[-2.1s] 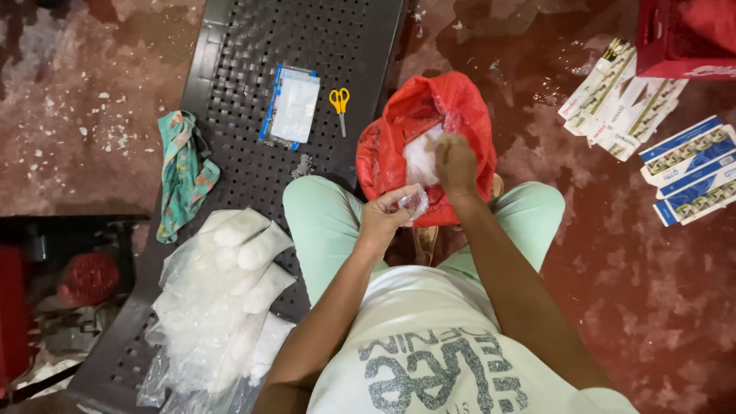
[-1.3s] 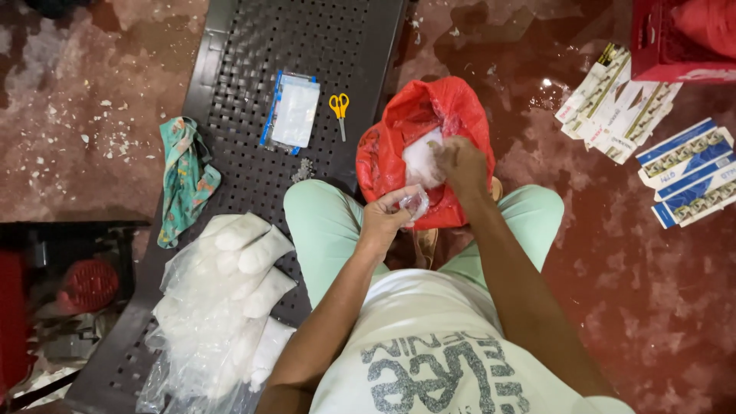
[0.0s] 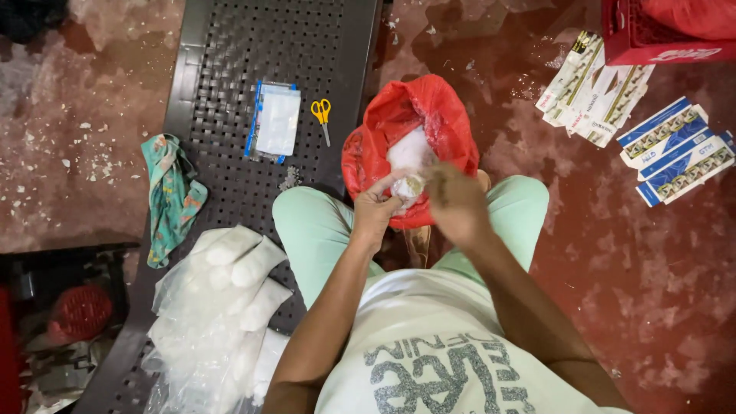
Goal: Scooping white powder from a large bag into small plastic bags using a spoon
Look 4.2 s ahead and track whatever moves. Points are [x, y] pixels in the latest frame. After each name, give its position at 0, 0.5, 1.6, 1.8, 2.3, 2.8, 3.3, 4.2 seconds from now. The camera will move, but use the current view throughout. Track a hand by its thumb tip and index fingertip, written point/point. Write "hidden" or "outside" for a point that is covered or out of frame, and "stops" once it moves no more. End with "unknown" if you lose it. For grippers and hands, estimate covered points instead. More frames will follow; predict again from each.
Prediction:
gold metal spoon: [421, 184] [433, 184] [393, 154] [407, 138] [426, 128] [415, 144] [421, 137] [438, 143]
left hand: [405, 197]/[398, 171] [401, 199]/[397, 175] [399, 213]/[400, 190] [398, 212]/[399, 189] [397, 213]/[398, 191] [397, 211]/[401, 187] [399, 210]/[401, 184] [401, 204]/[398, 179]
right hand: [431, 180]/[427, 180] [448, 181]/[445, 180] [397, 151]/[393, 149] [413, 135]/[410, 138] [438, 126]/[433, 133] [416, 145]/[419, 149] [425, 133]/[422, 147] [455, 135]/[447, 143]

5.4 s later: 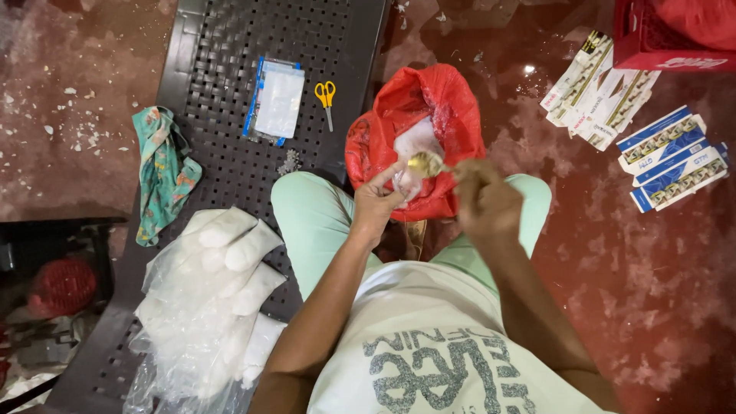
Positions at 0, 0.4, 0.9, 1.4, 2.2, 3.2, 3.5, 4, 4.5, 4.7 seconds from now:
gold metal spoon: [444, 168] [415, 137] [428, 135] [434, 138] [425, 180] [407, 135] [404, 143] [415, 140] [459, 128] [439, 133]
small clear plastic bag: [407, 184] [403, 200] [407, 198] [403, 198] [409, 184] [400, 198] [403, 197] [403, 197] [410, 179] [409, 185]
left hand: [409, 191]/[400, 162] [406, 212]/[403, 184] [406, 209]/[403, 184] [406, 207]/[401, 182] [409, 193]/[403, 166] [401, 209]/[400, 180] [405, 208]/[403, 182] [405, 207]/[403, 182] [408, 186]/[403, 161] [407, 193]/[403, 169]
right hand: [464, 176]/[453, 178] [420, 130]/[419, 142] [428, 136]/[428, 138] [443, 135]/[436, 139] [433, 176]/[432, 179] [418, 128]/[422, 142] [410, 136]/[403, 141] [418, 135]/[420, 147] [492, 126]/[484, 127] [452, 134]/[449, 133]

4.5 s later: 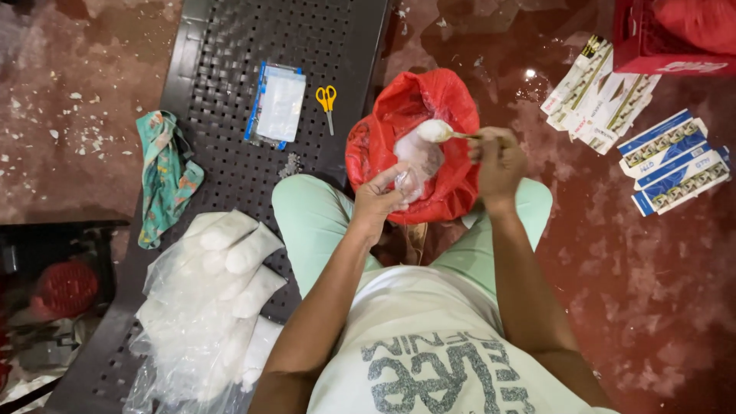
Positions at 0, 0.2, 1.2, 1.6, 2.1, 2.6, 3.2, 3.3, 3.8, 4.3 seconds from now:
gold metal spoon: [457, 135] [438, 139] [459, 145] [464, 175] [422, 185] [469, 150] [424, 136] [412, 143] [416, 136] [433, 138]
small clear plastic bag: [408, 184] [407, 190] [405, 188] [407, 189] [409, 195] [409, 199] stops
left hand: [407, 191]/[402, 166] [406, 199]/[402, 174] [405, 197]/[399, 171] [410, 197]/[402, 171] [408, 203]/[402, 177] [408, 207]/[421, 194] [406, 216]/[424, 191] [407, 216]/[426, 192] [405, 212]/[419, 190] [401, 213]/[415, 188]
right hand: [490, 132]/[482, 134] [450, 140]/[447, 139] [491, 141]/[482, 140] [496, 163]/[486, 164] [427, 190]/[429, 182] [486, 139]/[484, 136] [435, 127]/[434, 133] [420, 132]/[412, 143] [422, 126]/[407, 130] [443, 135]/[437, 131]

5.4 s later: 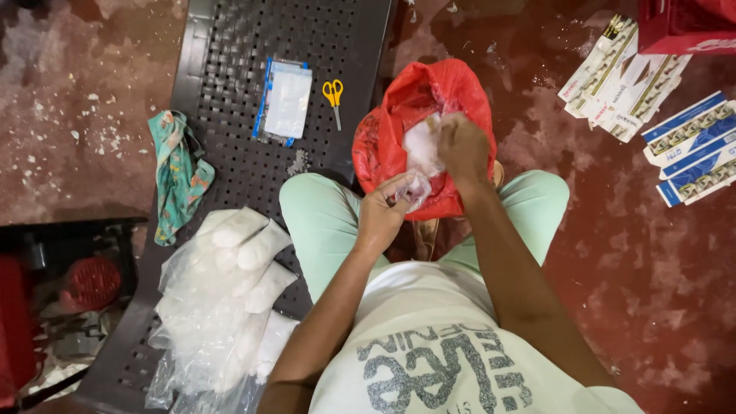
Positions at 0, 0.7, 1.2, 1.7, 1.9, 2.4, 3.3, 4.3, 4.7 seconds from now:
gold metal spoon: [438, 124] [441, 130] [443, 136] [490, 151] [473, 172] [437, 177] [427, 138] [439, 131] [433, 129]
small clear plastic bag: [413, 191] [408, 189] [411, 187] [417, 176] [416, 181] [423, 182] [414, 197] stops
left hand: [407, 199]/[413, 175] [405, 200]/[398, 174] [408, 197]/[404, 169] [418, 188]/[410, 160] [425, 192]/[418, 159] [426, 193]/[420, 160] [412, 211]/[416, 185] stops
right hand: [446, 123]/[444, 130] [449, 125]/[445, 127] [456, 131]/[452, 137] [534, 145]/[519, 141] [507, 153]/[492, 163] [449, 170]/[446, 172] [437, 133]/[434, 139] [448, 129]/[444, 129] [439, 126]/[440, 136]

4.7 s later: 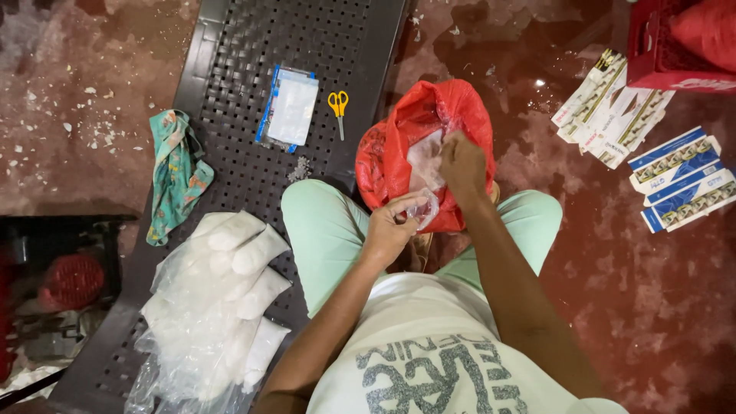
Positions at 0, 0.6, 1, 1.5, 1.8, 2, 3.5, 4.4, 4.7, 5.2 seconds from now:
gold metal spoon: [440, 145] [456, 145] [467, 148] [473, 186] [443, 192] [454, 191] [443, 149] [461, 188] [444, 191] [481, 167]
small clear plastic bag: [422, 209] [423, 206] [424, 199] [428, 189] [427, 194] [429, 193] [416, 210] [431, 188] [431, 190] [420, 201]
left hand: [418, 220]/[425, 199] [420, 218]/[426, 190] [416, 213]/[419, 184] [431, 200]/[429, 168] [424, 206]/[423, 176] [425, 206]/[424, 175] [408, 225]/[409, 195] [431, 200]/[430, 169] [425, 205]/[430, 170] [420, 212]/[414, 182]
right hand: [447, 143]/[447, 152] [477, 138]/[467, 140] [492, 143]/[482, 145] [500, 172]/[489, 175] [453, 193]/[453, 189] [464, 192]/[461, 188] [455, 147]/[448, 146] [480, 170]/[469, 177] [460, 186]/[450, 188] [521, 155]/[506, 159]

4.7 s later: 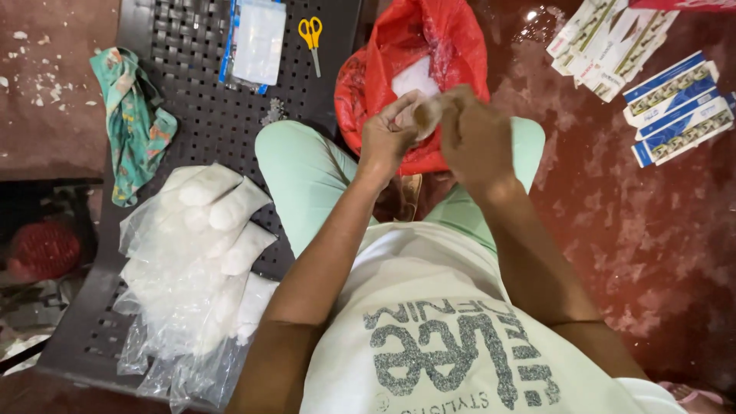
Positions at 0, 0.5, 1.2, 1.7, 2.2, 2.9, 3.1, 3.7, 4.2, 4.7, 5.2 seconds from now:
gold metal spoon: [435, 112] [476, 81] [427, 75] [425, 68] [433, 56] [412, 75] [427, 69] [421, 73] [444, 58] [427, 61] hidden
small clear plastic bag: [419, 117] [407, 130] [400, 135] [406, 137] [407, 137] [416, 140] [413, 140] [420, 150] [421, 150] [413, 148] [411, 152]
left hand: [413, 135]/[417, 93] [407, 144]/[400, 109] [399, 149]/[395, 115] [408, 149]/[402, 115] [405, 153]/[404, 114] [420, 148]/[421, 116] [420, 149]/[419, 117] [423, 160]/[424, 136] [421, 159]/[426, 133] [417, 153]/[422, 133] [419, 158]/[424, 141]
right hand: [452, 103]/[441, 107] [523, 61]/[505, 69] [429, 73]/[425, 79] [431, 55]/[427, 65] [449, 55]/[438, 54] [433, 61]/[431, 68] [446, 48]/[444, 56] [436, 67]/[433, 68] [463, 46]/[456, 52] [443, 48]/[442, 53] [436, 65]/[436, 66]

